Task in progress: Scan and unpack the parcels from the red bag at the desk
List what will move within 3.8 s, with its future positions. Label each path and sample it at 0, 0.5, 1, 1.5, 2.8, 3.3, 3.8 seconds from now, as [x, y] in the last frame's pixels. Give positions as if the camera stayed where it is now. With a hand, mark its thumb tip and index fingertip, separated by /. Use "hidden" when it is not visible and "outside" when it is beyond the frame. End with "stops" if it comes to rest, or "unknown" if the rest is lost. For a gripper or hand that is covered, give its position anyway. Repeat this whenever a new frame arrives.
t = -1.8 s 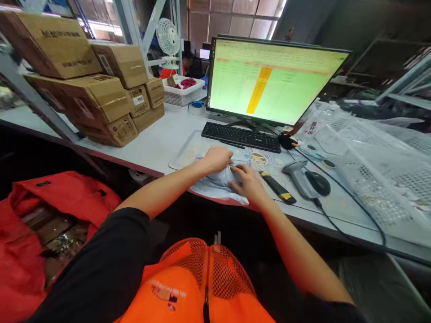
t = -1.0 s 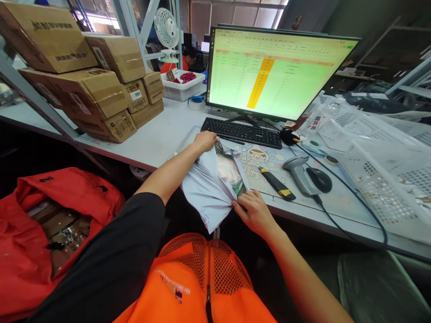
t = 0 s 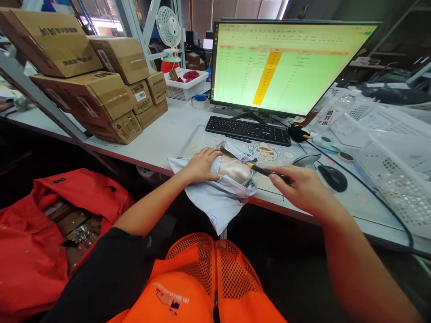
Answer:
grey plastic mailer bag: [219, 193] [220, 191] [227, 183] [221, 186] [221, 187] [218, 218] [287, 222]
black and yellow utility knife: [268, 173] [299, 174] [282, 178] [294, 187] stops
clear zip pouch with blue trim: [235, 171] [235, 170] [241, 171] [234, 173] [236, 170] [240, 173] [194, 134]
pink adhesive bra cups: [234, 170] [234, 169] [239, 171] [233, 174] [235, 171] [240, 180] [192, 133]
left hand: [218, 177]/[223, 155] [219, 176]/[222, 156] [236, 163]/[233, 162] [235, 163]/[233, 163] [233, 174]/[227, 161] [233, 176]/[226, 163] [187, 133]/[183, 134]
right hand: [269, 174]/[261, 169] [294, 175]/[294, 170] [273, 174]/[270, 169] [242, 173]/[235, 167] [236, 178]/[243, 180] [248, 194]/[254, 198] [324, 233]/[332, 238]

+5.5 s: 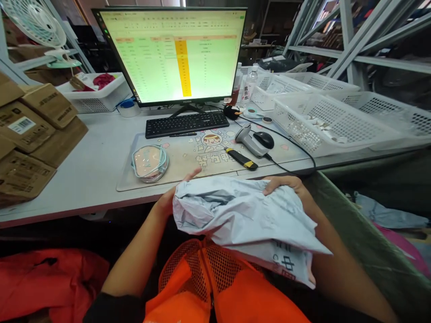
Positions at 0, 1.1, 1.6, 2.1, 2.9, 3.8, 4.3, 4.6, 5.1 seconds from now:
grey plastic mailer bag: [246, 220] [255, 221] hidden hidden hidden hidden hidden hidden hidden
clear zip pouch with blue trim: [150, 162] [150, 162] [150, 162] [155, 160] [183, 168] [184, 158] [187, 159] [181, 168] [164, 178]
pink adhesive bra cups: [147, 161] [147, 161] [147, 161] [153, 158] [182, 166] [184, 162] [188, 160] [180, 169] [165, 174]
left hand: [188, 183]/[198, 175] [226, 220]/[217, 206] unknown
right hand: [266, 189]/[266, 195] [297, 230]/[297, 224] unknown

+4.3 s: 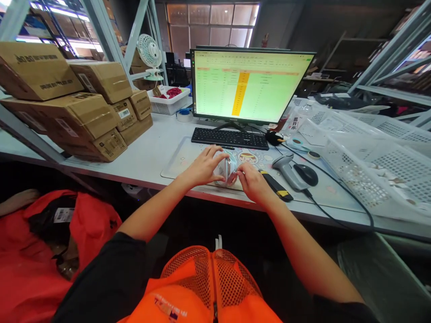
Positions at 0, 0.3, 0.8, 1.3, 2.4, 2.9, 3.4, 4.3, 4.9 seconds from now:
clear zip pouch with blue trim: [228, 168] [220, 174] [202, 178] [210, 184] [203, 156] [208, 168] stops
pink adhesive bra cups: [228, 170] [219, 174] [204, 175] [208, 177] [221, 161] [254, 171] [248, 219] [225, 208] [228, 200]
left hand: [223, 177]/[228, 156] [223, 174]/[214, 171] [219, 187]/[220, 175] [211, 188]/[218, 178] [193, 144]/[200, 148] [233, 182]/[230, 158] [238, 242]/[248, 219] [218, 177]/[213, 177] [223, 168]/[219, 166]
right hand: [238, 171]/[238, 176] [233, 172]/[232, 176] [225, 184]/[225, 187] [218, 169]/[218, 169] [225, 166]/[225, 166] [261, 171]/[257, 164] [261, 211]/[241, 198] [238, 240]/[231, 234] [241, 238]/[234, 230]

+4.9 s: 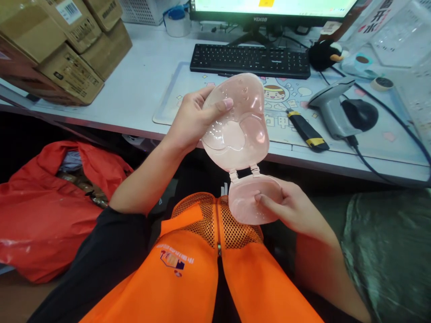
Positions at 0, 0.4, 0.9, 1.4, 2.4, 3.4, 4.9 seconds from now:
clear zip pouch with blue trim: [217, 100] [217, 100] [217, 100] [217, 100] [217, 100] [233, 108] [242, 189]
pink adhesive bra cups: [242, 151] [254, 134] [259, 131] [269, 125] [258, 165] [235, 108] [240, 190]
left hand: [239, 98]/[232, 99] [259, 77]/[245, 79] [262, 63]/[256, 71] [257, 73]/[269, 69] [250, 161]/[241, 127] [230, 123]/[220, 93] [225, 193]/[225, 163]
right hand: [254, 194]/[246, 185] [261, 191]/[251, 175] [264, 186]/[255, 181] [265, 170]/[258, 155] [267, 172]/[268, 153] [254, 98]/[258, 87] [246, 179]/[258, 174]

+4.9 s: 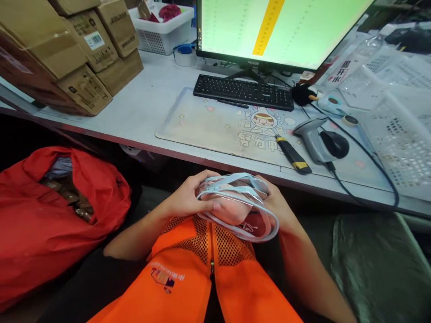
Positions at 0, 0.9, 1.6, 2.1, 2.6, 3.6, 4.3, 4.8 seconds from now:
clear zip pouch with blue trim: [237, 206] [240, 193] [241, 195] [227, 220] [213, 240] [213, 234] [203, 231] [213, 230]
pink adhesive bra cups: [234, 206] [233, 196] [235, 199] [228, 224] [214, 238] [213, 235] [203, 234] [211, 237]
left hand: [221, 209]/[221, 180] [215, 199]/[213, 174] [217, 200]/[217, 176] [213, 225]/[229, 191] [214, 223]/[219, 194] [208, 216]/[216, 208] [191, 215]/[194, 213] [217, 235]/[230, 201]

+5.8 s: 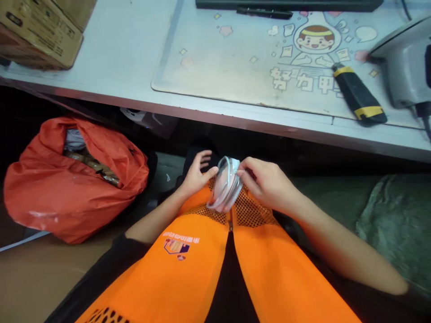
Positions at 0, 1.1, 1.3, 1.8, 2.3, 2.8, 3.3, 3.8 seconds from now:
clear zip pouch with blue trim: [225, 184] [218, 179] [216, 181] stops
left hand: [219, 169]/[216, 156] [215, 181]/[227, 161] [211, 183]/[226, 161] [218, 182]/[227, 162] [213, 187]/[226, 168] [215, 187]/[225, 170] [216, 180]/[227, 164] [216, 184]/[224, 169]
right hand: [240, 171]/[241, 176] [228, 166]/[229, 170] [226, 167]/[228, 171] [223, 168]/[225, 172] stops

